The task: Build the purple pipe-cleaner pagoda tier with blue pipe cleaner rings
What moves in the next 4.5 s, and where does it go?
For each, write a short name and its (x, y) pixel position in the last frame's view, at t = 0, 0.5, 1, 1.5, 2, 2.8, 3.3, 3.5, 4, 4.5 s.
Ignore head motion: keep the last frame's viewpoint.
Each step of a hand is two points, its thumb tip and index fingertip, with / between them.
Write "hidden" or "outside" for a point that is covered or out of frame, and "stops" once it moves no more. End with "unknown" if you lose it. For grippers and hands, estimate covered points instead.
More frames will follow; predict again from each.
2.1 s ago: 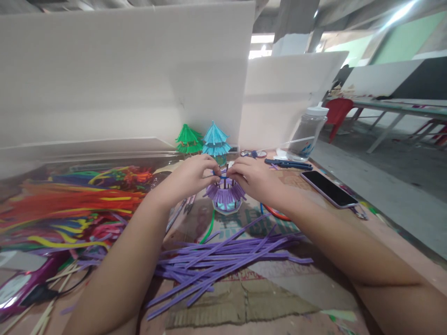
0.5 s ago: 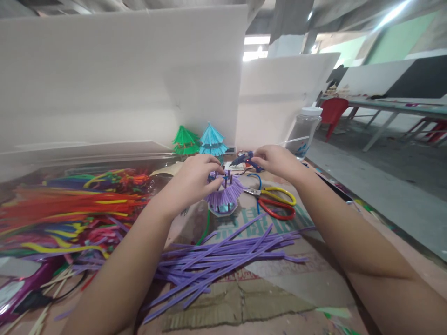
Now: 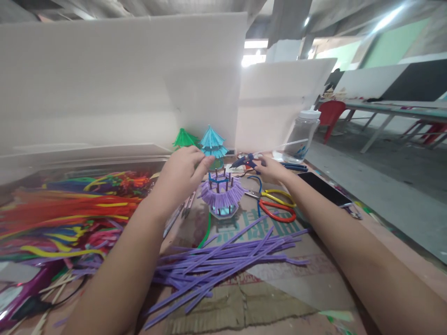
blue hot glue gun: (244, 162) (244, 161) (264, 140) (266, 159) (262, 165) (261, 165) (261, 166) (261, 165) (259, 168) (259, 152)
left hand: (214, 159)/(208, 172) (221, 170)/(219, 173) (229, 183)/(226, 180) (222, 179)/(222, 180) stops
right hand: (254, 167)/(255, 158) (246, 169)/(247, 165) (252, 151)/(250, 148) (262, 168)/(256, 170) (256, 175)/(255, 174) (253, 177)/(246, 168) (252, 177)/(245, 168) (253, 177)/(245, 168) (255, 180)/(252, 177) (254, 162)/(254, 163)

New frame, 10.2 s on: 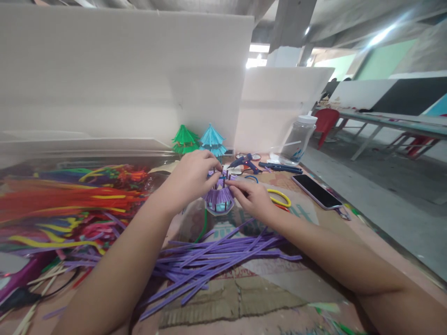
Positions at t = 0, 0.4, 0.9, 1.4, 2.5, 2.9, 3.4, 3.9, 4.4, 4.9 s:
left hand: (220, 173)/(221, 172) (218, 175)/(222, 176) (219, 176)/(222, 178) (216, 165)/(216, 165) (220, 190)/(212, 159) (220, 196)/(219, 161) (219, 187)/(221, 172) (218, 186)/(220, 176) (218, 187)/(220, 179) (222, 191)/(220, 161)
right hand: (231, 188)/(224, 183) (231, 188)/(224, 184) (231, 189)/(224, 184) (251, 165)/(252, 175) (240, 187)/(239, 188) stops

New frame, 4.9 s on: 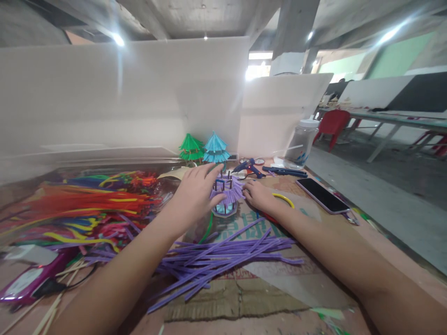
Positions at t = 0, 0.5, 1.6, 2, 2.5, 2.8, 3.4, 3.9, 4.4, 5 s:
long blue pipe cleaner: hidden hidden (257, 198) (250, 176) (239, 187) (290, 162) (292, 154) (275, 160) (269, 166) (259, 169)
left hand: (223, 194)/(222, 166) (222, 194)/(213, 163) (216, 189)/(212, 165) (217, 179)/(213, 162) (232, 190)/(231, 188) (219, 184)/(222, 173) (204, 168)/(201, 165) (219, 196)/(212, 169) (223, 193)/(218, 172) unknown
right hand: (243, 191)/(243, 193) (243, 191)/(242, 193) (251, 193)/(250, 195) (257, 177)/(252, 177) (246, 187)/(241, 188) (293, 163)/(290, 164) (295, 161)/(284, 154) (281, 161)/(275, 160) (270, 166)/(267, 163) (263, 170)/(257, 169)

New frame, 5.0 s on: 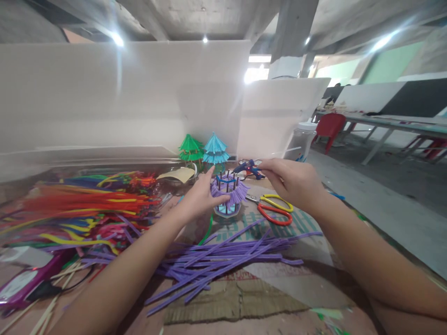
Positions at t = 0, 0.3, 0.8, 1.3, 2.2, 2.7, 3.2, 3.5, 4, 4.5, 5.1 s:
purple pipe-cleaner pagoda: (227, 195) (227, 196) (229, 202) stops
long blue pipe cleaner: (262, 169) (258, 176) (244, 186) (242, 190) (241, 185) stops
right hand: (263, 171)/(258, 170) (254, 178)/(250, 175) (245, 184)/(241, 186) (244, 190)/(237, 191) (247, 182)/(242, 184) stops

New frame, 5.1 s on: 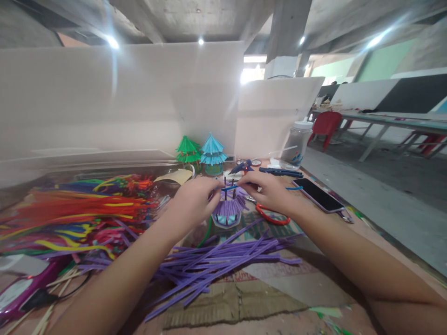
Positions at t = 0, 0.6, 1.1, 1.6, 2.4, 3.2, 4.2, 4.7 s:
long blue pipe cleaner: (235, 186) (235, 187) (235, 187) (235, 189) (287, 194) (287, 195) (285, 183) (292, 186)
left hand: (218, 191)/(226, 188) (220, 193)/(226, 191) (220, 194)/(226, 192) (220, 194)/(226, 192) (221, 194)/(225, 192) (221, 194)/(225, 192) (227, 185)/(226, 186) (228, 186)/(229, 184)
right hand: (244, 186)/(238, 187) (244, 186)/(238, 188) (244, 186)/(238, 188) (245, 188)/(238, 189) (240, 191)/(233, 191) (239, 190)/(234, 190) (234, 182)/(230, 183) (235, 183)/(234, 184)

